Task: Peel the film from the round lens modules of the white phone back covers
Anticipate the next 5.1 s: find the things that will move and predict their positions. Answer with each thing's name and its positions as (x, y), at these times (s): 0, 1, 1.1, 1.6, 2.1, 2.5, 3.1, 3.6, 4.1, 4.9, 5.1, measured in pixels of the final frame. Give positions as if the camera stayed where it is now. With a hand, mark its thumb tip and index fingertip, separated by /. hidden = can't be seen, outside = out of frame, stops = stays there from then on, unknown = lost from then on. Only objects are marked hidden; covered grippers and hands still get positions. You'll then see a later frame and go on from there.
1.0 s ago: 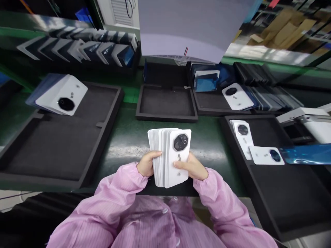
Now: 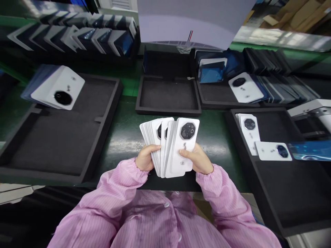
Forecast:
left hand: (161, 146)/(165, 133) (166, 151)/(168, 137) (167, 152)/(169, 137) (167, 153)/(168, 137) (168, 153)/(171, 139) (169, 151)/(170, 138) (164, 152)/(169, 138) (162, 152)/(170, 140) (151, 139)/(161, 141) (153, 144)/(164, 145) (154, 145)/(165, 148)
right hand: (180, 152)/(175, 141) (181, 151)/(180, 142) (181, 151)/(181, 141) (184, 149)/(186, 140) (184, 149)/(187, 141) (180, 150)/(183, 139) (179, 157)/(183, 144) stops

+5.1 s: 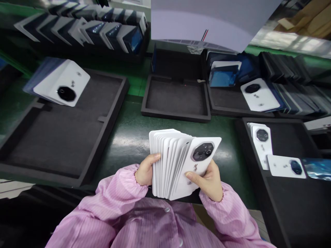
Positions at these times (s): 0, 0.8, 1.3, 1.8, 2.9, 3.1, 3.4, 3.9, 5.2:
stack of white phone back covers with blue inner sides: (179, 163) (179, 162) (179, 163) (179, 162) (179, 163) (179, 163) (179, 165) (179, 162) (179, 155)
left hand: (160, 154)/(171, 159) (161, 155)/(174, 156) (160, 161)/(170, 162) (158, 154)/(172, 159) (160, 155)/(171, 159) (157, 150)/(170, 154) (154, 145)/(173, 148) (171, 161)/(176, 153) (174, 165)/(175, 145)
right hand: (186, 172)/(192, 157) (188, 172)/(193, 158) (187, 172)/(194, 159) (186, 172)/(193, 158) (186, 172)/(192, 158) (186, 171)/(192, 157) (187, 169)/(191, 155) (189, 165)/(193, 152) (192, 159)/(192, 145)

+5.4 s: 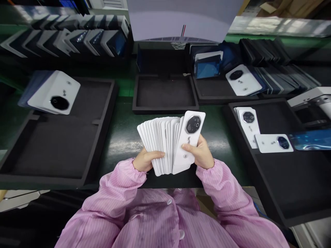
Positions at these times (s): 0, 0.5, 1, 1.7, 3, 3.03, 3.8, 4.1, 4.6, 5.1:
stack of white phone back covers with blue inner sides: (171, 143) (175, 148) (176, 149) (177, 148) (176, 150) (177, 156) (168, 147) (169, 146) (168, 142) (173, 140)
left hand: (166, 154)/(167, 136) (165, 156)/(171, 140) (163, 156)/(171, 142) (156, 142)/(166, 145) unknown
right hand: (182, 145)/(184, 133) (183, 152)/(190, 139) (183, 154)/(190, 141) (181, 154)/(189, 145) (176, 155)/(179, 142) (177, 155)/(177, 143) (178, 149)/(180, 135) (180, 147)/(181, 135) (180, 141)/(179, 133) (188, 135)/(189, 127)

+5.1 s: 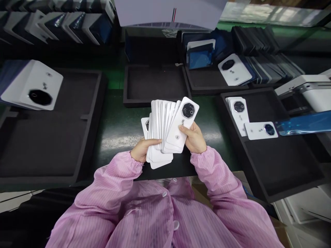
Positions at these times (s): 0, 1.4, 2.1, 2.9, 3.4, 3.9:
stack of white phone back covers with blue inner sides: (167, 131) (171, 130) (172, 129) (170, 141) (177, 150) (178, 143)
left hand: (163, 141)/(165, 131) (160, 142)/(166, 134) (164, 144)/(167, 130) (173, 166)/(175, 145) (179, 169)/(167, 125) (178, 162)/(168, 127)
right hand: (181, 125)/(182, 117) (189, 120)/(192, 112) (191, 119)/(196, 108) (170, 156)/(168, 127) (172, 182)/(189, 121) (172, 172)/(192, 120)

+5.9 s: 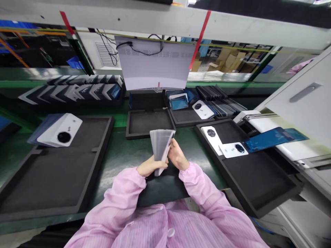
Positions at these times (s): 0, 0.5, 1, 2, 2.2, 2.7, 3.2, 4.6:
stack of white phone back covers with blue inner sides: (161, 148) (163, 155) (157, 141) (155, 154) (154, 153) (153, 150) stops
left hand: (167, 165)/(169, 157) (159, 166)/(169, 161) (161, 159)/(154, 143) (151, 163)/(162, 156) (153, 165)/(160, 156) (155, 161)/(156, 150) (155, 160)/(156, 151) (153, 156)/(152, 148)
right hand: (176, 158)/(168, 138) (161, 159)/(162, 152) (155, 167)/(161, 140) (160, 156)/(160, 145) (161, 155)/(160, 148) (164, 151)/(165, 144) (171, 147)/(170, 143) (170, 145)/(170, 141)

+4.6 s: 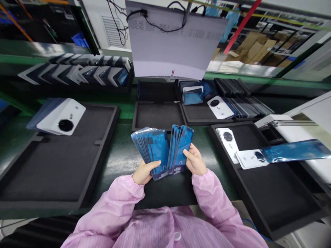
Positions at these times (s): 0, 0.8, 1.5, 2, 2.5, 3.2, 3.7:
left hand: (162, 161)/(161, 149) (162, 160)/(161, 149) (160, 157)/(159, 147) (160, 157)/(159, 147) (161, 158)/(160, 148) (160, 155)/(159, 147) (158, 154)/(158, 146)

